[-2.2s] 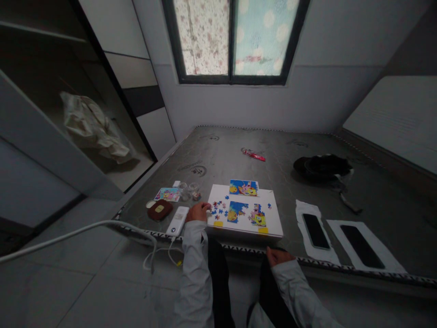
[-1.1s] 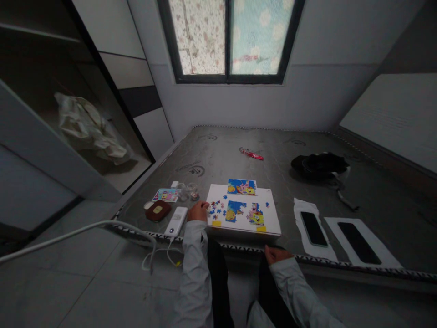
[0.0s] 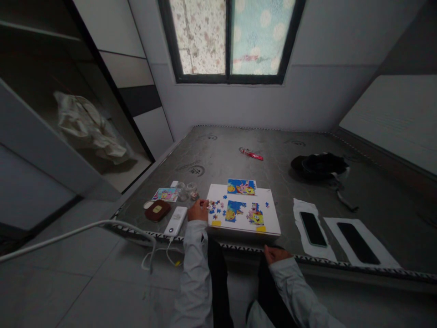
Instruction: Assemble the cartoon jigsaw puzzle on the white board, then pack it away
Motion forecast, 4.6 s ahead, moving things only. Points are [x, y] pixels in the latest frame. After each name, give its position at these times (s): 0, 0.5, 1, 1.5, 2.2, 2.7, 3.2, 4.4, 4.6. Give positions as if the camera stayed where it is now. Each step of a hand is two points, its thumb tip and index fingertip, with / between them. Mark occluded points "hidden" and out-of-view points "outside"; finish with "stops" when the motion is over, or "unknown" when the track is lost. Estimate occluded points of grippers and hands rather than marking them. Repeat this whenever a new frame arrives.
left hand: [206, 202]/[206, 203] [205, 202]/[206, 200] [208, 201]/[208, 200] [209, 200]/[209, 199] [208, 200]/[209, 201] [210, 201]/[209, 201] [210, 201]/[210, 201] [213, 201]/[213, 200] [215, 203]/[215, 202]

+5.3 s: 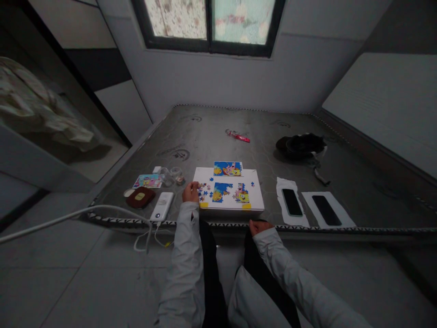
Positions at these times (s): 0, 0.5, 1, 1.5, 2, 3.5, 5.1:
left hand: [196, 183]/[198, 185] [194, 184]/[197, 187] [197, 185]/[195, 187] [202, 189]/[200, 190] [206, 199]/[202, 195] [205, 197]/[203, 196] unknown

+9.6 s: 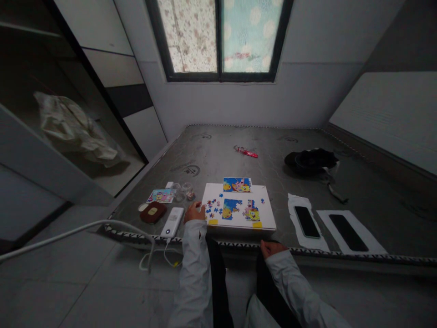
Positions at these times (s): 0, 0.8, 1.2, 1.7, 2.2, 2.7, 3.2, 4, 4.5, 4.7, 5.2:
small pink and blue jigsaw piece: [214, 200] [214, 200] [214, 200] [213, 201] [234, 205] [237, 210] [231, 209] [239, 214] stops
left hand: [203, 206]/[201, 204] [200, 206]/[200, 202] [211, 201]/[206, 200] [211, 201]/[208, 199] [231, 206]/[233, 205] [233, 208]/[233, 208] [231, 211]/[230, 209] [237, 216]/[237, 214] [226, 208]/[226, 206] [235, 213]/[235, 210] [239, 217]/[239, 213]

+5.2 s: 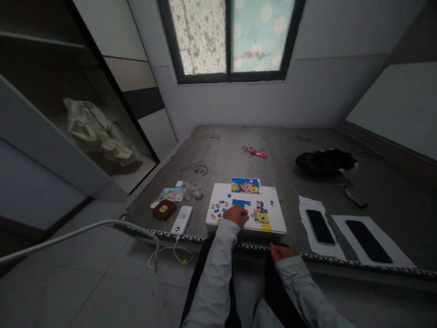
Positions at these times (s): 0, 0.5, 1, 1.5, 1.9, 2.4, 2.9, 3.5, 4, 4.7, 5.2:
left hand: [248, 218]/[247, 214] [247, 220]/[245, 217] [249, 222]/[248, 218] [227, 202]/[227, 201] [209, 202]/[207, 202] [217, 205]/[216, 205] [214, 201]/[213, 201] [212, 201]/[212, 201] [209, 203]/[210, 197] [207, 204]/[209, 201] [213, 207]/[214, 203]

